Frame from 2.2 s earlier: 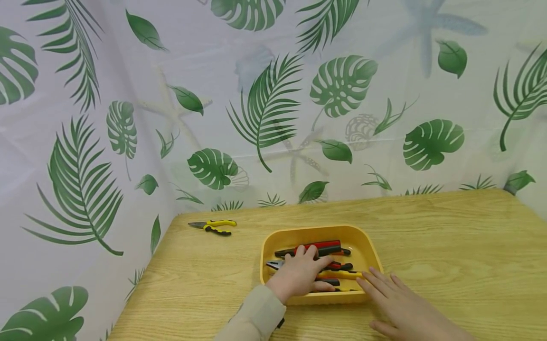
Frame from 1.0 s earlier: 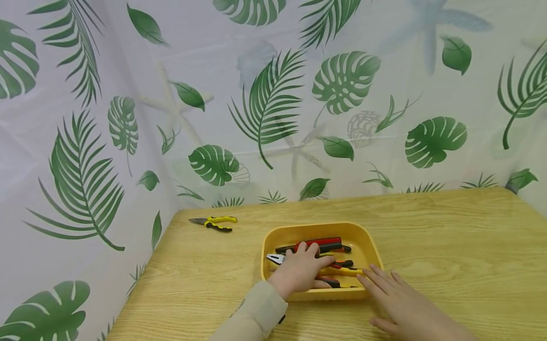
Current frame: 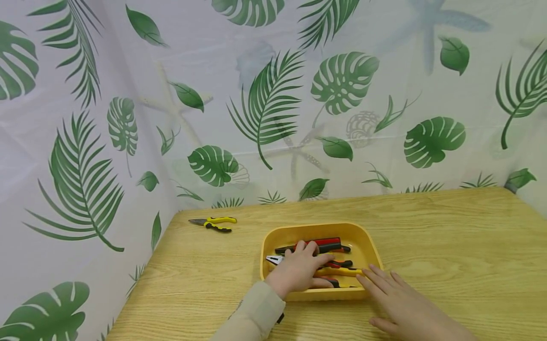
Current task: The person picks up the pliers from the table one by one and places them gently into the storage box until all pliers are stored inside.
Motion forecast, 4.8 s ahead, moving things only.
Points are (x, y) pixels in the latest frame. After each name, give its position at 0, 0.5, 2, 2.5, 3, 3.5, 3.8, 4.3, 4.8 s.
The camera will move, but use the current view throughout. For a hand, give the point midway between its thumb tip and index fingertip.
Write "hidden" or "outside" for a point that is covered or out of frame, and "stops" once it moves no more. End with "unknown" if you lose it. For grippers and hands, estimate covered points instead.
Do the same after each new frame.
left hand: (339, 262) (335, 255) (283, 239) (267, 242) (261, 242) (255, 235) (253, 232) (250, 227) (247, 221)

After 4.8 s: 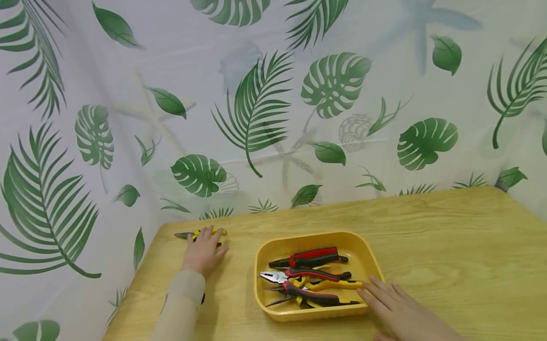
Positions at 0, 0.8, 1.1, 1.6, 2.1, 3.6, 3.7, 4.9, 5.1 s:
yellow and black needle-nose pliers: (202, 236) (202, 236) (203, 237) (202, 242) (201, 250) (205, 276) stops
left hand: (238, 232) (237, 230) (236, 232) (236, 236) (237, 244) (244, 268) (244, 268) stops

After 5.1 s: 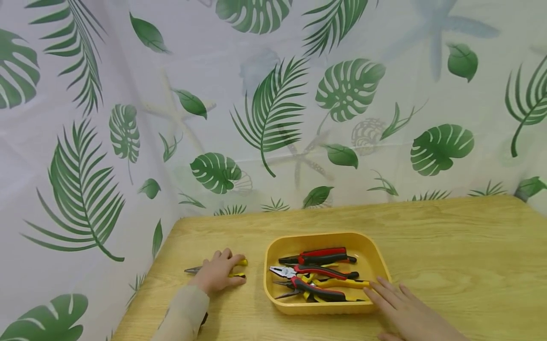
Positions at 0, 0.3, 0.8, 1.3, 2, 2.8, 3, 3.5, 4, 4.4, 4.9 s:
yellow and black needle-nose pliers: (218, 270) (222, 259) (228, 249) (257, 251) (295, 256) (309, 262) stops
left hand: (257, 260) (260, 251) (268, 240) (296, 243) (333, 251) (346, 257) (346, 258) stops

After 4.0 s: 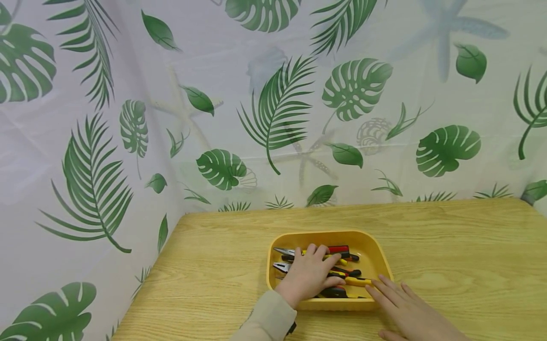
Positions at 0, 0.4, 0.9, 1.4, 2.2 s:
left hand: (346, 259) (346, 260) (345, 258) (342, 256) (317, 261)
right hand: (368, 295) (368, 295) (369, 295) (370, 297) (366, 277)

